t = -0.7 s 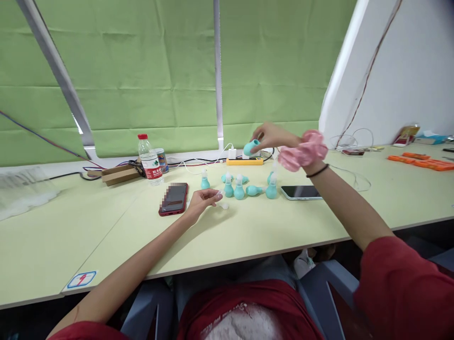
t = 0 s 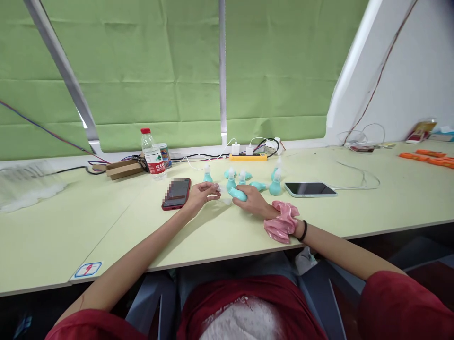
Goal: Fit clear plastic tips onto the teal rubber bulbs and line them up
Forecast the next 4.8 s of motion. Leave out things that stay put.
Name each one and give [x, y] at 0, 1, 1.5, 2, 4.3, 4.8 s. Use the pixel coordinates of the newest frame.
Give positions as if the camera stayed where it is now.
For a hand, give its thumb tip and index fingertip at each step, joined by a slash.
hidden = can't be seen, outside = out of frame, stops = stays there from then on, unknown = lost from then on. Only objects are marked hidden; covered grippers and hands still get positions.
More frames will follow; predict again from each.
teal rubber bulb: [238, 195] [240, 201] [242, 202] [243, 195] hidden [257, 175]
clear plastic tip: [223, 197] [228, 199] [227, 195] [232, 193] hidden hidden
left hand: [218, 187]/[219, 189] [231, 202]/[230, 209] [226, 192]/[231, 197] [228, 204]/[231, 198] [220, 201]/[220, 190] [219, 202]/[220, 193]
right hand: [234, 199]/[237, 199] [236, 207]/[239, 208] [232, 201]/[236, 205] [235, 198]/[233, 194] unknown

